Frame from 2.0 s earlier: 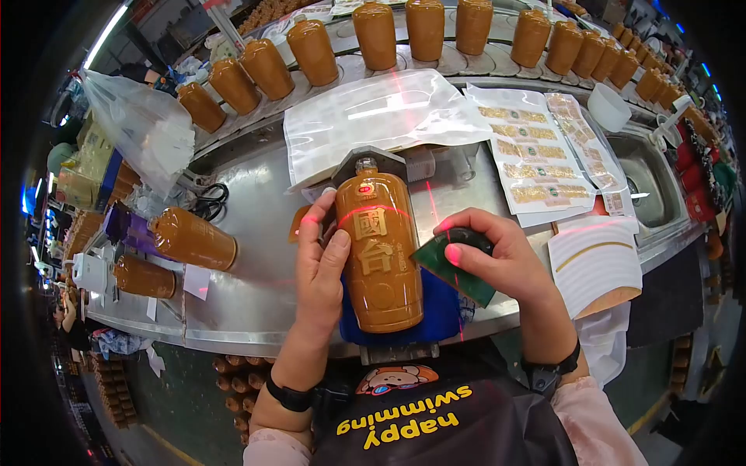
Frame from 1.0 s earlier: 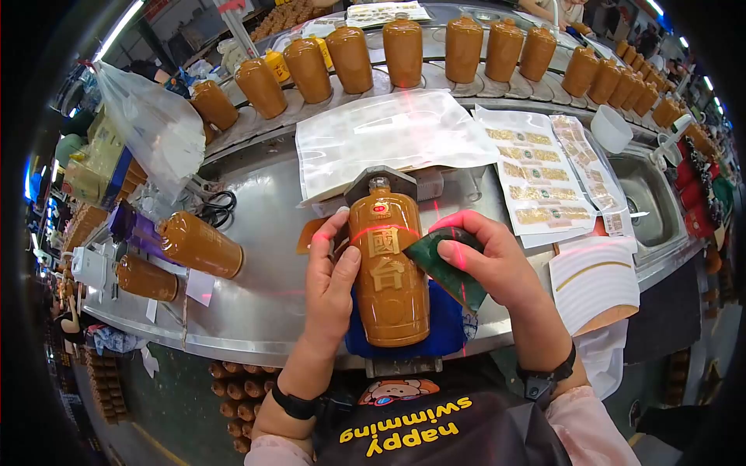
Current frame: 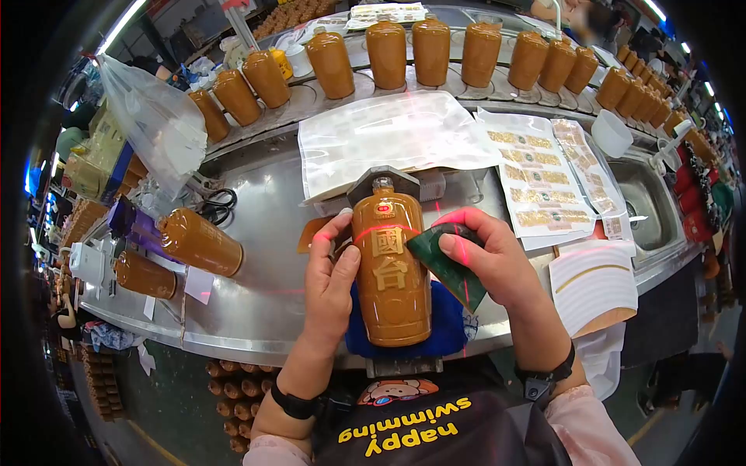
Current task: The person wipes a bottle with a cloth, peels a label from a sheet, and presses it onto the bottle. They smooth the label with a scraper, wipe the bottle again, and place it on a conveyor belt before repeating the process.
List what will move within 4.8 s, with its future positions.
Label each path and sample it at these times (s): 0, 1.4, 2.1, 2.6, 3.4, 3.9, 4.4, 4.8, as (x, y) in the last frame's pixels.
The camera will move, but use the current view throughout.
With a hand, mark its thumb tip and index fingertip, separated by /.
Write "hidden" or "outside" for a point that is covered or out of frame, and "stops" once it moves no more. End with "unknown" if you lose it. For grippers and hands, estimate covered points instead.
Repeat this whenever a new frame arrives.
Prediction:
green plastic scraper: (446, 262) (436, 229) hidden hidden (408, 130) (425, 218) stops
gold character label: (388, 249) (388, 249) (392, 262) (405, 140) (402, 207) (396, 248) stops
left hand: (354, 248)/(351, 215) (375, 211)/(384, 200) (344, 229)/(346, 210) (362, 249)/(351, 213) (346, 241)/(354, 213) (396, 274)/(350, 219) (386, 270)/(352, 217) (382, 271)/(352, 218)
right hand: (442, 242)/(434, 232) (430, 209)/(422, 192) (400, 254)/(404, 245) (400, 124)/(402, 120) (407, 182)/(421, 169) (391, 224)/(405, 217) stops

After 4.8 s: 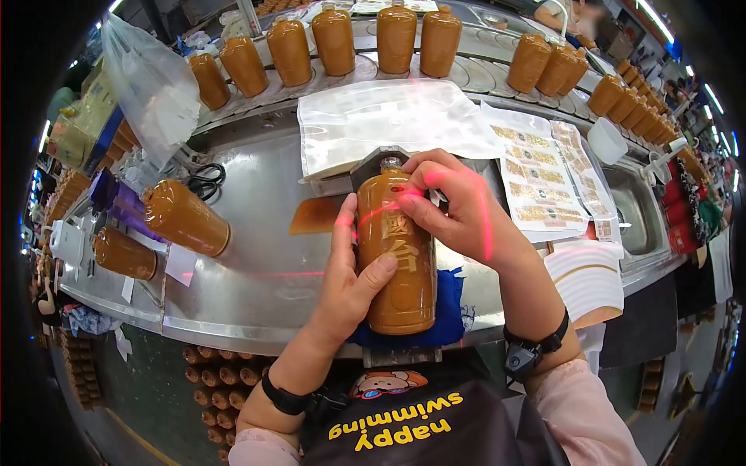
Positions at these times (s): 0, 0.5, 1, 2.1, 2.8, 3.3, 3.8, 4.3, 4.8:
green plastic scraper: (437, 199) (439, 199) (439, 200) hidden (442, 199) (439, 198) (438, 197) (439, 198) (447, 241)
gold character label: (400, 231) (398, 231) (398, 231) (413, 130) (401, 236) stops
right hand: (405, 201)/(418, 197) (405, 203)/(417, 192) (407, 205)/(416, 194) (411, 115)/(417, 111) (407, 208)/(422, 200) (406, 203)/(417, 195) (406, 203)/(418, 194) (407, 201)/(414, 190) (423, 249)/(432, 193)

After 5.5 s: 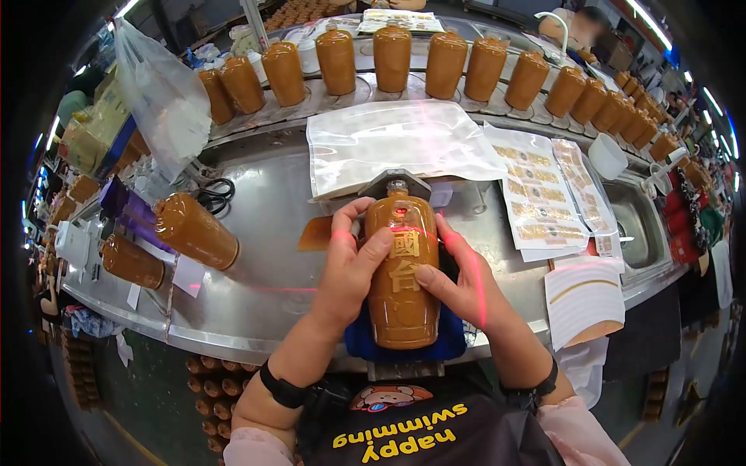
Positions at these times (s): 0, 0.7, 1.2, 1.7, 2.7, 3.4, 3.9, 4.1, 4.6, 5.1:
green plastic scraper: (449, 263) (446, 246) (447, 246) (446, 245) (449, 217) (439, 215) (438, 216) (458, 202) (452, 222) (441, 216)
small white cloth: hidden hidden hidden hidden (354, 193) (357, 182) (356, 184) (353, 185) (365, 176) (365, 173)
left hand: (385, 229)/(373, 203) (388, 234)/(377, 203) (397, 238)/(377, 203) (396, 237)/(374, 203) (378, 214)/(387, 194) (380, 213)/(384, 200) (372, 214)/(379, 197) (374, 214)/(379, 198) (390, 211)/(392, 201) (386, 210)/(388, 201)
right hand: (414, 274)/(440, 217) (416, 252)/(436, 208) (414, 250)/(436, 205) (416, 247)/(436, 205) (424, 215)/(422, 197) (417, 210)/(419, 198) (416, 210)/(409, 190) (452, 191)/(447, 172) (442, 204)/(429, 187) (416, 226)/(424, 215)

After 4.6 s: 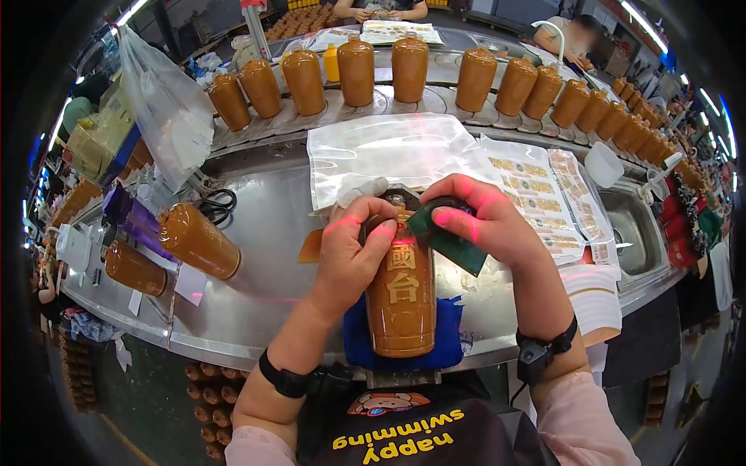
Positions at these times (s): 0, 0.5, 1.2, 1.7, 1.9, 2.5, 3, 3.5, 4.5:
green plastic scraper: (448, 235) (436, 230) (433, 226) (442, 233) (461, 190) (449, 211) (439, 227) stops
gold character label: (402, 263) (402, 267) (402, 263) (404, 264) (416, 227) (412, 153) (402, 263) stops
left hand: (388, 225)/(390, 215) (384, 225)/(386, 216) (390, 258)/(370, 220) (389, 253)/(369, 216) (375, 257)/(366, 221) (376, 262)/(363, 222) (380, 274)/(361, 229) unknown
right hand: (438, 218)/(425, 202) (412, 239)/(420, 229) (407, 232)/(414, 223) (409, 232)/(421, 225) (420, 191)/(435, 189) (408, 140)/(418, 135) (406, 232)/(422, 227) stops

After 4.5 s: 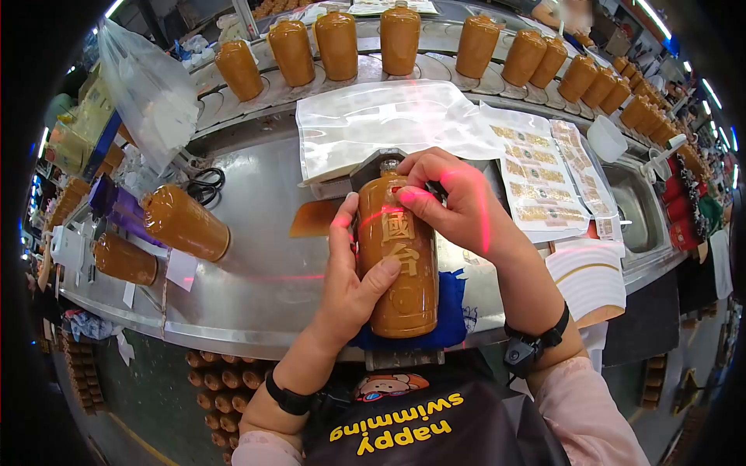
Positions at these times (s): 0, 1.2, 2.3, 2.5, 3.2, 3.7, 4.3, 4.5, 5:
green plastic scraper: (436, 191) (445, 216) (440, 211) (438, 211) (448, 203) (433, 204) (442, 213) (450, 210) (445, 195)
small white cloth: hidden hidden hidden hidden (356, 172) (370, 176) (392, 188) (381, 172) (380, 164)
left hand: (397, 258)/(361, 197) (375, 211)/(362, 188) (363, 212)/(363, 187) (368, 214)/(362, 187) (371, 205)/(361, 174) (360, 181)/(369, 161) (381, 203)/(396, 173) (368, 181)/(380, 158) (389, 190)/(384, 177)
right hand: (405, 198)/(418, 192) (412, 220)/(423, 182) (397, 217)/(424, 180) (393, 216)/(421, 180) (421, 203)/(426, 175) (428, 191)/(433, 168) (436, 196)/(435, 179) (445, 191)/(448, 177) (441, 183)/(437, 161)

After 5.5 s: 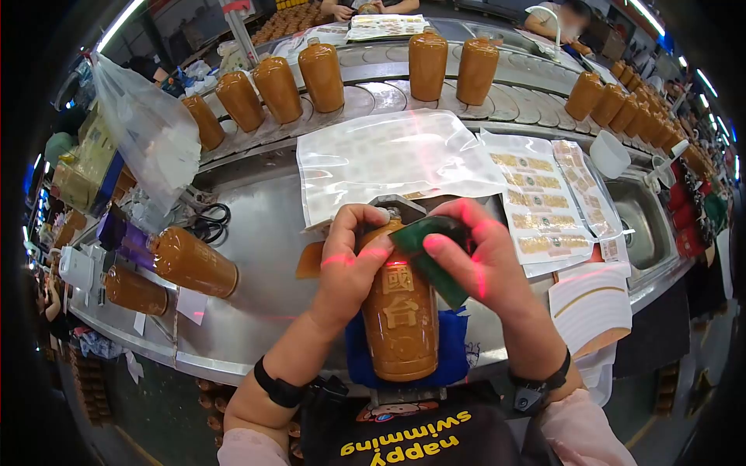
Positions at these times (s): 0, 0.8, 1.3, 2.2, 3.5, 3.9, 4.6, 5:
green plastic scraper: (430, 254) (451, 243) (452, 256) (453, 278) (452, 292) (463, 289) (408, 343) (511, 265)
small white cloth: (379, 216) (407, 228) (355, 241) (357, 312) (410, 315) (406, 330) (362, 322) (385, 259)
left hand: (388, 241)/(380, 221) (394, 250)/(403, 222) (351, 269)/(349, 222) (391, 356)/(371, 287) (421, 363)/(433, 317) (422, 371)/(427, 322) (373, 365)/(359, 317) (397, 301)/(399, 251)
right hand: (429, 243)/(432, 222) (450, 237)/(453, 210) (423, 223)/(424, 200) (451, 266)/(453, 253) (450, 276)/(448, 269) (458, 283)/(461, 271) (424, 349)/(417, 331) (511, 255)/(510, 233)

